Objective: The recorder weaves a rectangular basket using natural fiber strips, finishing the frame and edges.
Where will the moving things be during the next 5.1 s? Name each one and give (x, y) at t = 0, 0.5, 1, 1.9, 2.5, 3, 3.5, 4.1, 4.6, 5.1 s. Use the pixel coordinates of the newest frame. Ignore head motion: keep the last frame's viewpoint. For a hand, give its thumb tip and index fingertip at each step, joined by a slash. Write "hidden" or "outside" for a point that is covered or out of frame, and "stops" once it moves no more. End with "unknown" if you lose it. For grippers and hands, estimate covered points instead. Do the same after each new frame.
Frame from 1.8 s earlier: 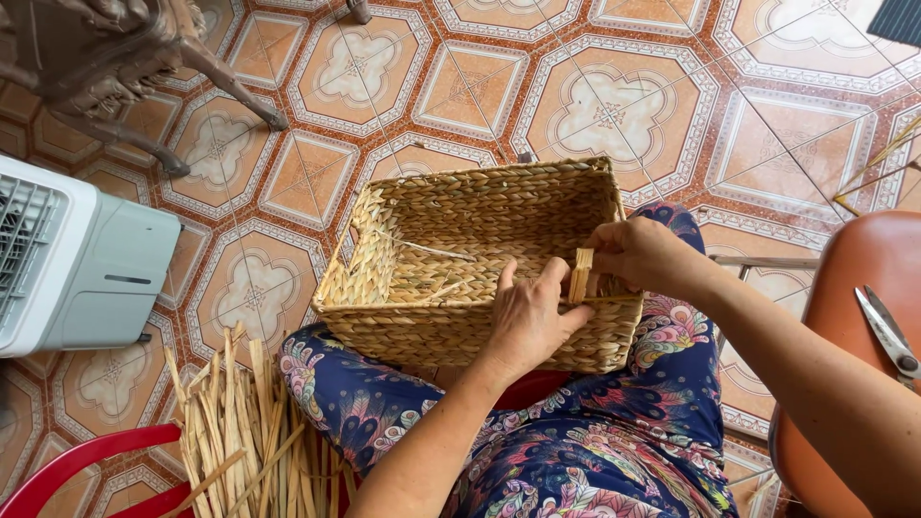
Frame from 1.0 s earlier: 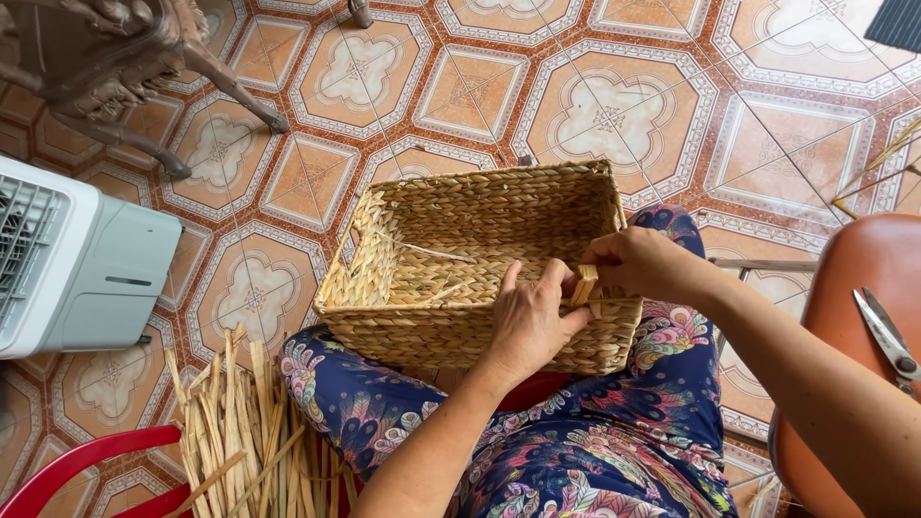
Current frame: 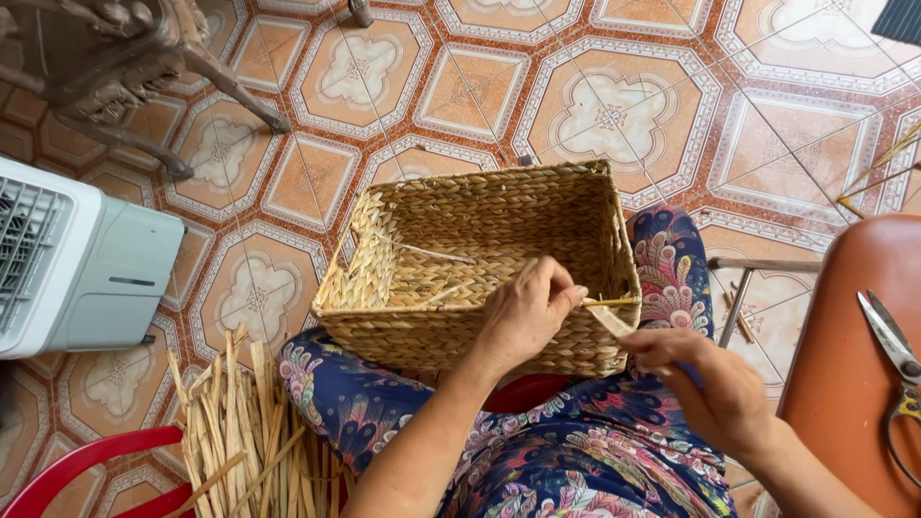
flat dried fiber strip: (612, 321) (601, 300) (590, 257) (589, 281) (593, 284) (591, 282) (586, 284) (590, 293) (590, 324) (595, 330)
left hand: (579, 292)/(562, 296) (588, 307)/(587, 302) (592, 305)/(579, 294) (589, 314)/(570, 290) (590, 303)/(574, 294) (590, 299)/(575, 293) (586, 298)/(573, 298) stops
right hand: (654, 363)/(654, 354) (611, 317)/(603, 306) (604, 246)/(574, 225) (596, 270)/(584, 256) (597, 295)/(589, 278) (589, 285)/(578, 273) (599, 288)/(575, 266) (612, 315)/(609, 297) (598, 348)/(605, 338) (607, 345)/(589, 329)

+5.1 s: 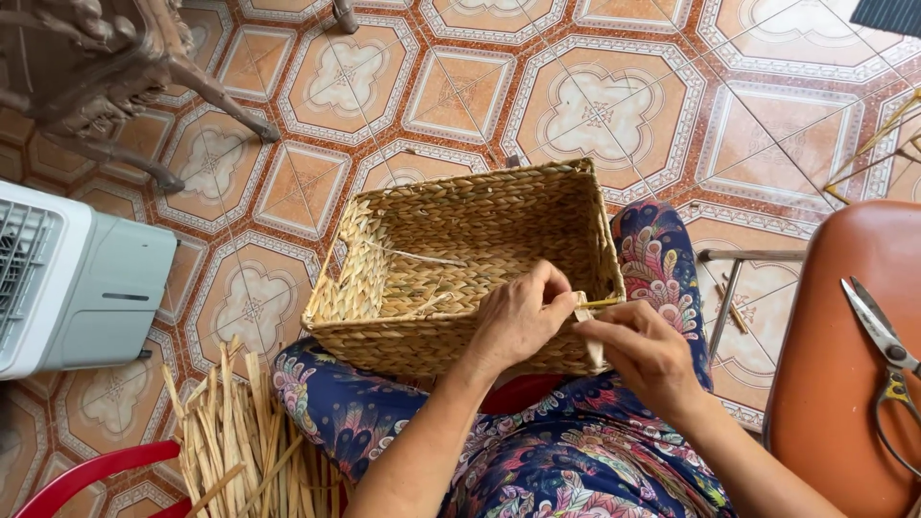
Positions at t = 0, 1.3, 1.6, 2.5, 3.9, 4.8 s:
flat dried fiber strip: (589, 328) (592, 283) (591, 289) (595, 295) (616, 317) (610, 295)
left hand: (572, 296)/(562, 300) (605, 309)/(587, 296) (603, 318)/(581, 301) (607, 314)/(581, 296) (599, 315)/(604, 306) (610, 318)/(591, 305)
right hand: (601, 342)/(582, 327) (607, 267)/(599, 257) (606, 272)/(595, 263) (608, 289)/(606, 277) (651, 338)/(649, 332) (618, 295)/(603, 279)

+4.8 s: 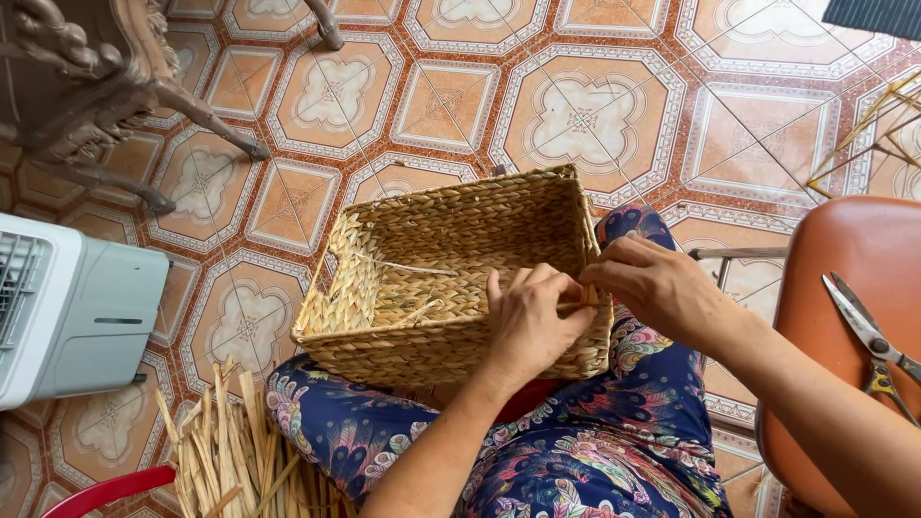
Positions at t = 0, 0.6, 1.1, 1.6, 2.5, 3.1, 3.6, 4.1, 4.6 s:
flat dried fiber strip: (591, 291) (585, 289) (598, 296) (616, 293) (590, 288) (583, 295) (598, 294) (595, 296) (603, 293)
left hand: (594, 314)/(575, 302) (586, 305)/(565, 290) (591, 285)/(578, 294) (591, 301)/(593, 293) (596, 303)/(573, 295) (590, 307)/(565, 292) (592, 293)/(582, 289) (592, 292)/(587, 293) (593, 275)/(584, 279)
right hand: (600, 291)/(585, 275) (589, 288)/(584, 280) (616, 318)/(611, 297) (634, 298)/(633, 293) (601, 288)/(586, 273) (584, 287)/(578, 281) (616, 303)/(609, 282) (602, 314)/(604, 299) (620, 292)/(614, 290)

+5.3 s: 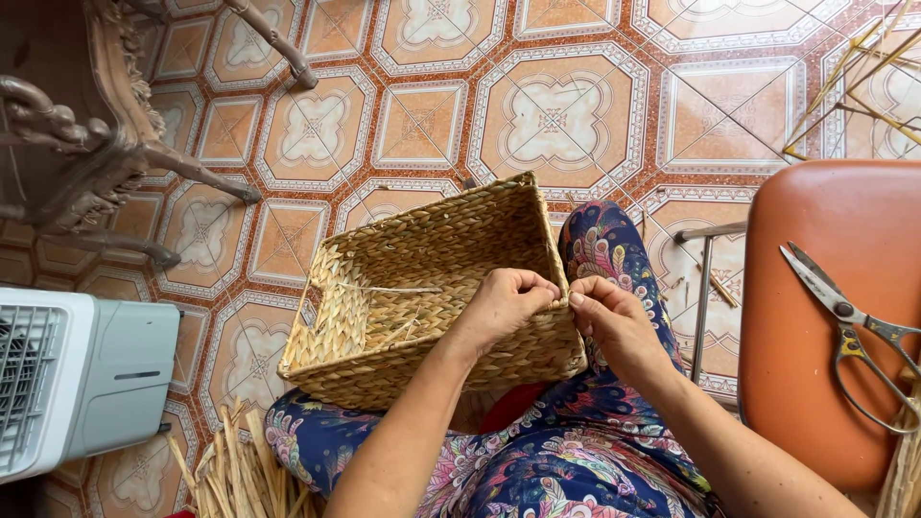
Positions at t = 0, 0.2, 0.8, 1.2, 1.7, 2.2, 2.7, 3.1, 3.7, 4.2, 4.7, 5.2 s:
rectangular woven basket: (436, 291) (438, 289) (432, 292) (430, 294) (425, 291) (411, 282) (368, 304) (356, 315) (346, 315) (355, 310) (363, 309) (384, 305)
flat dried fiber strip: (566, 298) (571, 307) (571, 309) (561, 318) (557, 303) (418, 424) (416, 434) (411, 444) (380, 439) (399, 428) (413, 429) (429, 433)
left hand: (551, 292)/(554, 295) (552, 295)/(556, 297) (538, 320)/(535, 308) (541, 320)/(538, 310) (538, 314)/(536, 301) (418, 414)/(411, 407) (392, 414)/(410, 407) (384, 412)/(409, 401) (383, 400)/(405, 394) (385, 400)/(404, 402) (394, 450)/(407, 408) (423, 438)/(431, 413)
right hand: (575, 297)/(570, 299) (583, 309)/(579, 312) (583, 311)/(578, 311) (575, 326)/(578, 317) (569, 306)/(565, 303) (440, 413)/(433, 412) (429, 433)/(416, 426) (433, 442)/(412, 429) (401, 447)/(376, 446) (424, 434)/(402, 426) (429, 426)/(414, 418) (459, 428)/(435, 420)

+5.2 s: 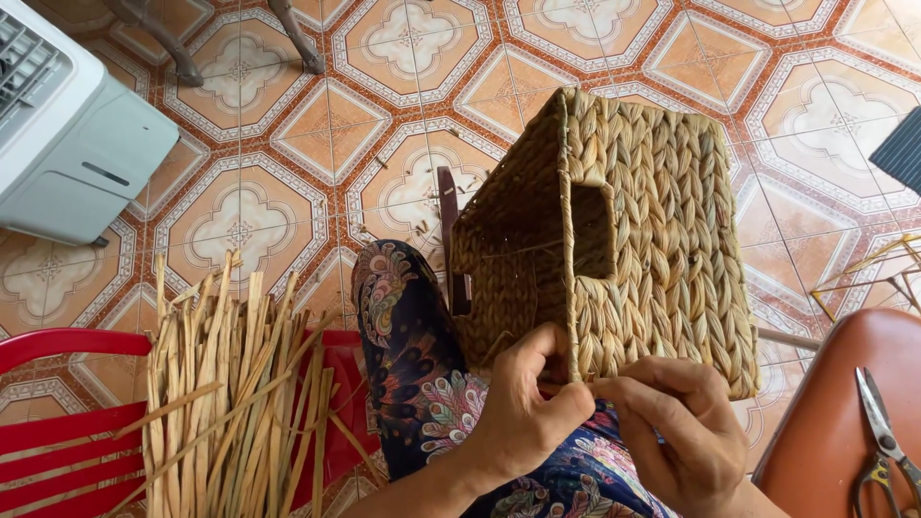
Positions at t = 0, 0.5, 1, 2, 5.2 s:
rectangular woven basket: (603, 245) (608, 245) (610, 243) (591, 274) (543, 257)
left hand: (587, 387)/(593, 367) (557, 373)/(584, 366) (568, 374)/(584, 367) (653, 290)/(666, 266) (318, 295)/(339, 297)
right hand: (618, 393)/(616, 376) (624, 400)/(618, 367) (610, 400)/(627, 373) (720, 343)/(738, 309) unknown

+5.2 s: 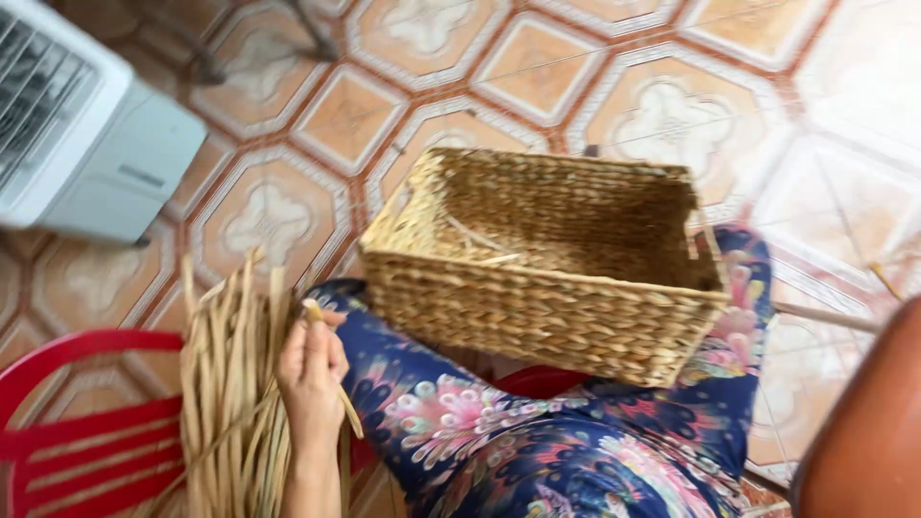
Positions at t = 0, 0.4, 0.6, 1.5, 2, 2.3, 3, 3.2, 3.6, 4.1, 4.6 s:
thin dried fiber strip: (335, 381) (631, 410) (699, 447) (732, 381) (822, 363) (751, 337) (743, 346) (756, 334) (737, 333) (786, 354) (811, 371)
left hand: (316, 325)/(339, 324) (606, 413)/(623, 352) (713, 453)/(742, 377) (727, 369)/(734, 356) (709, 322)/(717, 313) (703, 315)/(707, 307) (698, 313)/(679, 312) (705, 314)/(695, 314) (699, 329)/(696, 316) (695, 323)/(703, 313) (706, 321)/(707, 313)

